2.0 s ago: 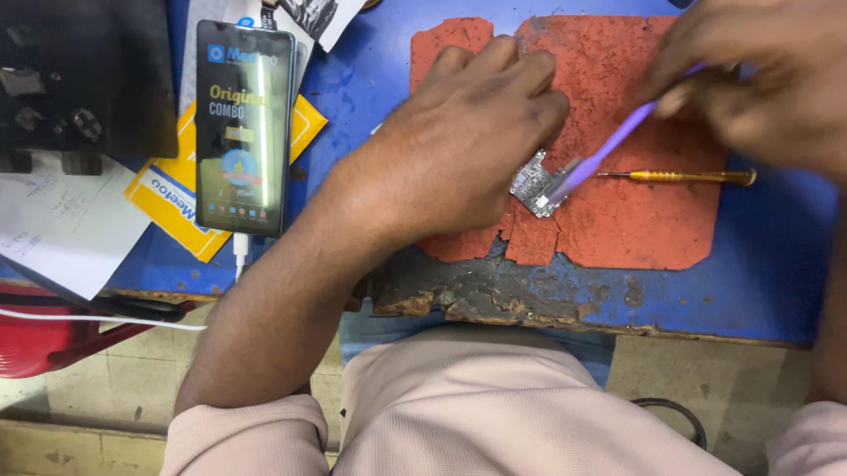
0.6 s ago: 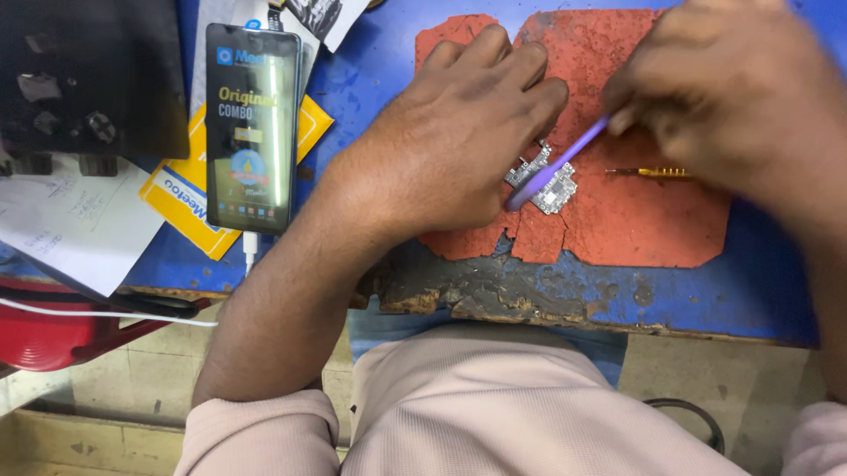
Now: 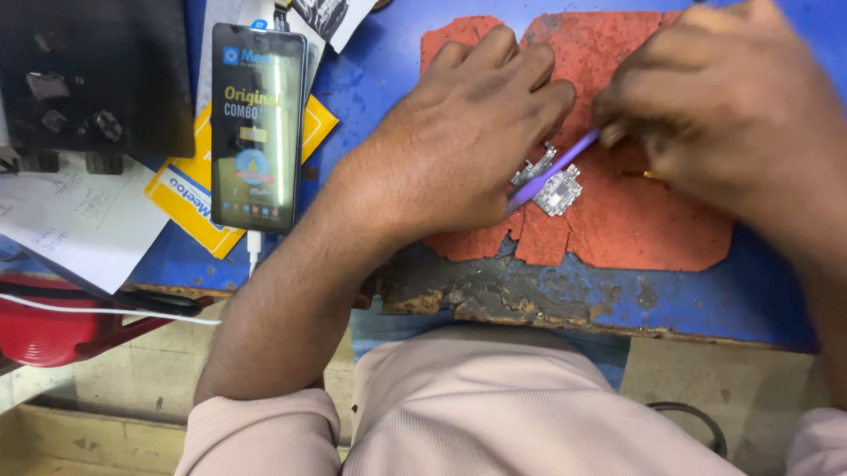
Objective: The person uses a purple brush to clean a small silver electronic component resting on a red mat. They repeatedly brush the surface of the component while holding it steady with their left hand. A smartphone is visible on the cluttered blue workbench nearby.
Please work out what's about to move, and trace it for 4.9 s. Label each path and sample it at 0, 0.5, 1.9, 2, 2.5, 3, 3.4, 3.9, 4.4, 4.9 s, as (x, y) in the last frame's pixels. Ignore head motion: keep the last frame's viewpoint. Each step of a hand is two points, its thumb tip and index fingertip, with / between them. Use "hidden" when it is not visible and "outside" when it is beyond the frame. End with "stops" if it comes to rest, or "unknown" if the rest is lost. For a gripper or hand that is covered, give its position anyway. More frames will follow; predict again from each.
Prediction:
purple toothbrush: (581, 145) (612, 114) (594, 140) (619, 108) (588, 145) (603, 134) (590, 155) (620, 131) (612, 148) (589, 146)
right hand: (646, 110)/(629, 111) (680, 91)/(647, 100) (649, 105)/(631, 102) (654, 106)/(633, 102) (643, 128)/(627, 104) (649, 108)/(638, 95) (667, 103)/(647, 107) (679, 99)/(646, 97) (682, 123)/(648, 107) (637, 132)/(624, 109)

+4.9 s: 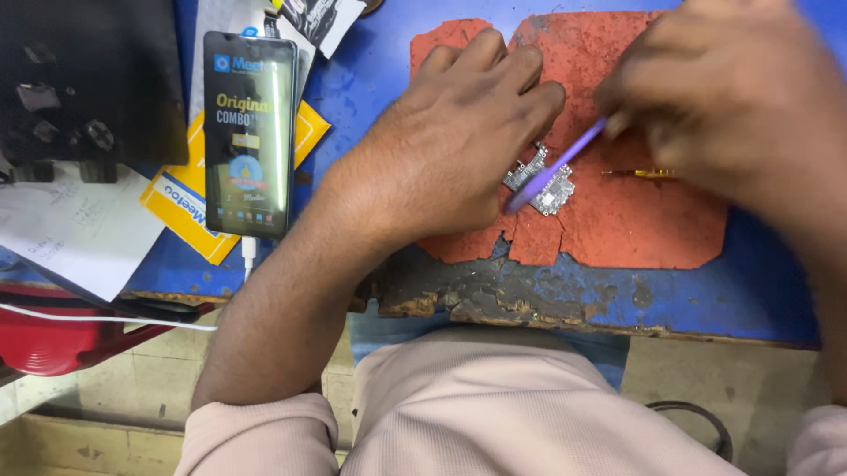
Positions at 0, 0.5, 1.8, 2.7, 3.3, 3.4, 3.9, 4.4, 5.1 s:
purple toothbrush: (580, 144) (608, 101) (606, 108) (608, 112) (596, 128) (616, 109) (594, 138) (580, 129) (575, 140)
right hand: (627, 128)/(613, 106) (649, 108)/(620, 91) (647, 117)/(624, 98) (661, 71)/(633, 75) (644, 99)/(631, 90) (640, 106)/(626, 94) (653, 111)/(627, 91) (639, 123)/(628, 93) (645, 106)/(620, 102)

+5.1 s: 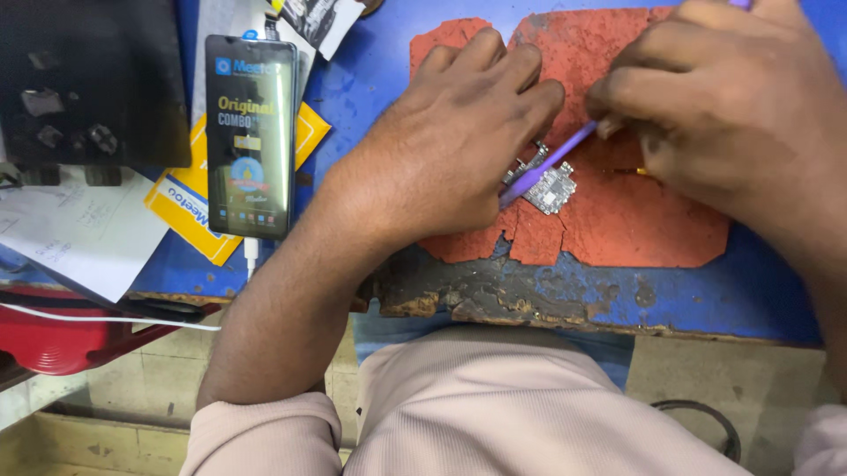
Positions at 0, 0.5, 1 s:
purple toothbrush: (576, 139) (606, 106) (575, 141)
right hand: (647, 103)/(621, 100) (624, 132)/(620, 95) (643, 94)/(618, 87)

